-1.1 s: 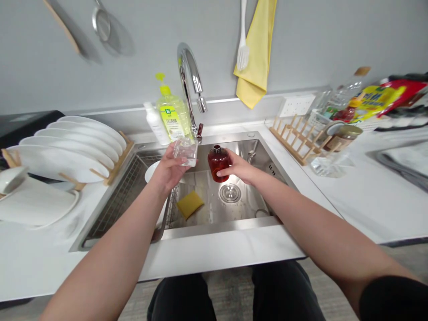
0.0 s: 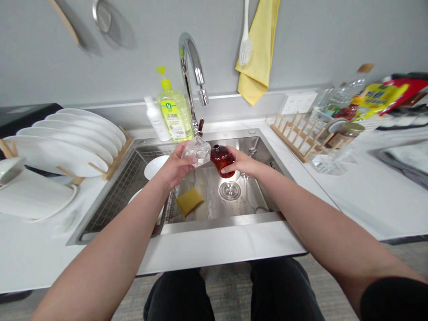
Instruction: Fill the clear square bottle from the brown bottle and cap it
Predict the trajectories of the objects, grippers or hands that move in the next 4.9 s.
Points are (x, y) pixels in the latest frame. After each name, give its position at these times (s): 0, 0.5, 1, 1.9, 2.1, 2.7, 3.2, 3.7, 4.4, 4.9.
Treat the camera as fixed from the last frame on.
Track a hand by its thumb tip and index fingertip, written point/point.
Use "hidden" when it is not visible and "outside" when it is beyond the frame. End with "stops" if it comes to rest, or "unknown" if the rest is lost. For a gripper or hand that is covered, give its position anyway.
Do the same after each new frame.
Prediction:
right hand: (222, 173)/(216, 153) (220, 175)/(216, 156) (221, 178)/(217, 160) (221, 178)/(218, 161) stops

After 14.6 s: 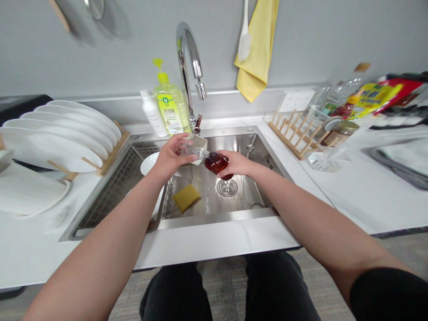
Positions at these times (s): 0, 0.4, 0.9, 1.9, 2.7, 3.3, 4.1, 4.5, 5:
brown bottle: (218, 164) (218, 164) (217, 165) (214, 166) (209, 168) stops
left hand: (197, 160)/(189, 137) (198, 160)/(189, 136) (198, 160)/(190, 134) (198, 158)/(188, 128) (195, 156)/(183, 124) (198, 158)/(186, 126) (199, 161)/(190, 128) stops
right hand: (218, 177)/(212, 160) (218, 177)/(211, 160) (218, 178)/(211, 160) (214, 179)/(207, 159) (207, 181)/(203, 158) (207, 183)/(203, 160) stops

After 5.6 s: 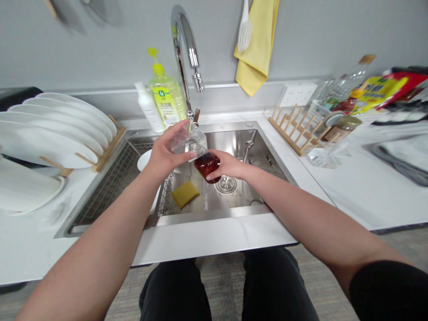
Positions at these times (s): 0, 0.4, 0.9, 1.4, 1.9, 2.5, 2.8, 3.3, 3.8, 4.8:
left hand: (198, 158)/(188, 122) (198, 158)/(189, 123) (199, 158)/(189, 123) (200, 159)/(192, 125) (197, 157)/(188, 123) (193, 154)/(183, 121) (195, 157)/(186, 123) (200, 160)/(191, 124) (205, 164)/(198, 130) (204, 164)/(199, 131)
right hand: (207, 180)/(201, 159) (207, 181)/(202, 160) (207, 181)/(202, 160) (209, 182)/(202, 162) (208, 181)/(202, 160) (208, 179)/(202, 156) (208, 180)/(202, 158) (206, 184)/(202, 163) (207, 189)/(201, 172) (208, 188)/(201, 171)

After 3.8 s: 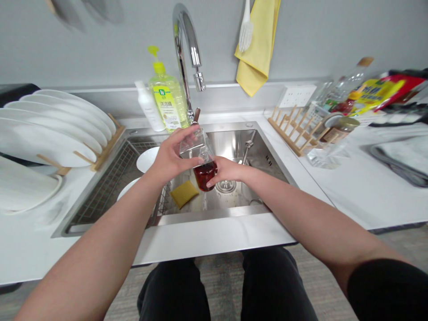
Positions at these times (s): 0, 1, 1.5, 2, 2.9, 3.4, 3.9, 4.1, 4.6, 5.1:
clear square bottle: (196, 146) (196, 147) (194, 142) (190, 144) (187, 145) (191, 145) (187, 150) (200, 239) outside (235, 231)
brown bottle: (205, 174) (205, 174) (210, 164) (217, 158) (362, 196) (346, 179) (351, 181) stops
left hand: (205, 163)/(199, 129) (205, 163)/(200, 131) (199, 157)/(188, 126) (193, 150)/(183, 135) (190, 155)/(190, 137) (191, 153)/(191, 136) (199, 165)/(186, 142) (216, 267)/(193, 217) outside (31, 220)/(14, 209)
right hand: (207, 188)/(201, 171) (208, 188)/(201, 171) (209, 178)/(204, 155) (214, 171)/(212, 148) (344, 204)/(359, 179) (333, 186)/(347, 168) unknown

